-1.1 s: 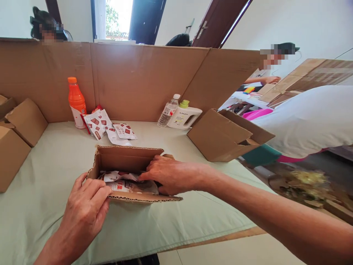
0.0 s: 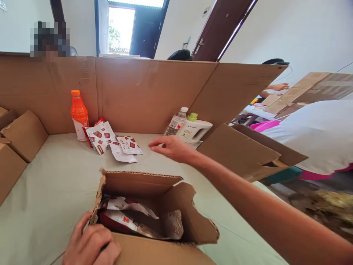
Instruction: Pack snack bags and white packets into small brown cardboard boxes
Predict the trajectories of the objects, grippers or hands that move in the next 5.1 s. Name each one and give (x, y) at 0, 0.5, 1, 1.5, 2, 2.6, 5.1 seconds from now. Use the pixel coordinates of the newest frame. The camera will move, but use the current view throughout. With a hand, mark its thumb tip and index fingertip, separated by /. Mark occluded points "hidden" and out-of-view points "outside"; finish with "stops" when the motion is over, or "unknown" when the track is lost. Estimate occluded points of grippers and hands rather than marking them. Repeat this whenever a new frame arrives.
small brown cardboard box with taped flaps: hidden hidden (148, 222) (147, 230) (148, 228) (145, 228) hidden
white packet with brown squares: (130, 145) (127, 143) (186, 118) (139, 206) (146, 202) (137, 203) (142, 201)
right hand: (152, 148)/(147, 148) (122, 152)/(125, 147) (194, 134)/(180, 130) (178, 207)/(150, 215) (171, 199)/(158, 209) (153, 198)/(140, 192) (122, 162)/(121, 154)

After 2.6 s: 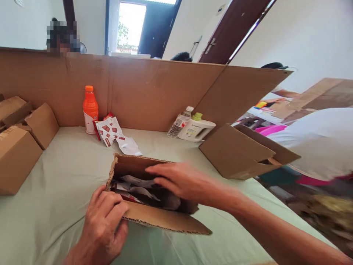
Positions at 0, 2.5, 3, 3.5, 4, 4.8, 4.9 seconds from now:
white packet with brown squares: (129, 146) (130, 143) (149, 137) (202, 137) (143, 178) (133, 177) (135, 179)
right hand: (157, 178)/(146, 175) (128, 153)/(126, 146) (156, 141)/(151, 143) (205, 156)/(200, 153) (167, 175)/(158, 179) (146, 181)/(145, 181) (150, 180)/(149, 185)

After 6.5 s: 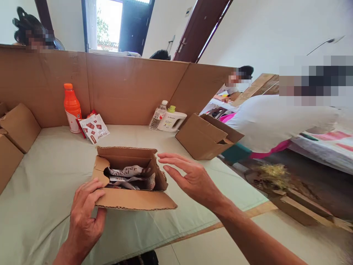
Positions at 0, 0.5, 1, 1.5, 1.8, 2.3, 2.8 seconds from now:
small brown cardboard box with taped flaps: (130, 180) (131, 178) (131, 178) (128, 176) (129, 178) (128, 179) (85, 199)
left hand: (99, 198)/(106, 193) (102, 193)/(106, 185) (104, 185)/(102, 174) (104, 174)/(101, 164) (102, 176)/(103, 168) (101, 176)/(104, 167) (57, 202)/(58, 193)
right hand: (164, 166)/(156, 164) (154, 178)/(148, 176) (157, 179)/(149, 177) (158, 159)/(156, 144) (149, 177)/(139, 169) (151, 176)/(145, 163) (117, 185)/(111, 173)

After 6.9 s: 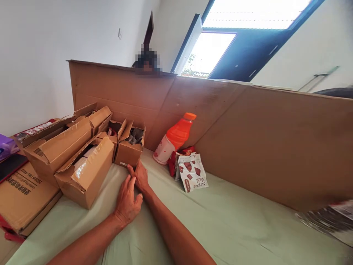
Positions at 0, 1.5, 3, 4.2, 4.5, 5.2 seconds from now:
white Super Meal packet: (192, 173) (192, 173) (204, 175) outside stops
small stack of white packets: (180, 168) hidden (191, 166) (240, 205) stops
red snack bag: (176, 159) (176, 159) (176, 159) (186, 161) (320, 216) outside
left hand: (138, 195)/(135, 177) outside unknown
right hand: (128, 164)/(132, 159) outside (206, 163)/(199, 160) (195, 159)/(190, 161) (337, 213)/(340, 223) outside

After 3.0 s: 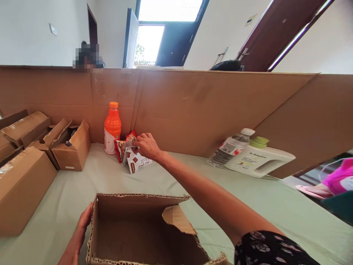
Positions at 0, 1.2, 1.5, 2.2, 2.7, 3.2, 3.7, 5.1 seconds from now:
brown cardboard box with torn flap: hidden (143, 230) (147, 250) outside stops
white Super Meal packet: (138, 160) (196, 209) stops
small stack of white packets: (129, 155) (161, 179) stops
red snack bag: (124, 146) (126, 152) (188, 169) outside outside outside outside outside
right hand: (137, 149)/(135, 147) (131, 148)/(130, 150) (195, 163)/(199, 169) outside outside/(224, 244) outside outside outside

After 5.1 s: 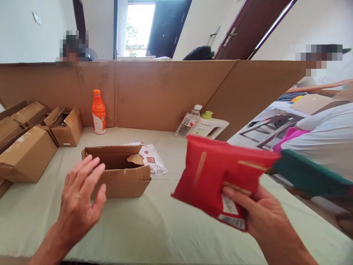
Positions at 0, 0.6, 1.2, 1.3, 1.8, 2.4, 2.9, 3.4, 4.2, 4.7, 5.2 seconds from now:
brown cardboard box with torn flap: (117, 172) (114, 181) (119, 179) (117, 179) (115, 178) (115, 177) (115, 177) (116, 179) (118, 183) (120, 184) (118, 178)
white Super Meal packet: (152, 160) (152, 160) (152, 160) (152, 160) (152, 160) (148, 163) (153, 162) (176, 160) (110, 168) (117, 176) (116, 176)
red snack bag: (221, 182) (116, 157) (115, 183) (113, 184) (122, 183) stops
left hand: (98, 184)/(107, 166) (86, 190)/(96, 186) (102, 193)/(110, 181) (100, 190)/(108, 177) (96, 187)/(99, 191) (96, 189)/(97, 192) (96, 189)/(99, 193) (96, 191)/(96, 198) (95, 196)/(98, 202) (102, 199)/(107, 191) (103, 187)/(105, 184)
right hand: (215, 186)/(219, 174) (126, 164)/(122, 160) (115, 189)/(111, 189) (115, 188)/(108, 188) (161, 148)/(156, 150) (150, 164)/(154, 158) (159, 162)/(164, 152) (184, 157)/(185, 162) (125, 169)/(123, 173) (131, 177)/(128, 183) (130, 179)/(130, 178)

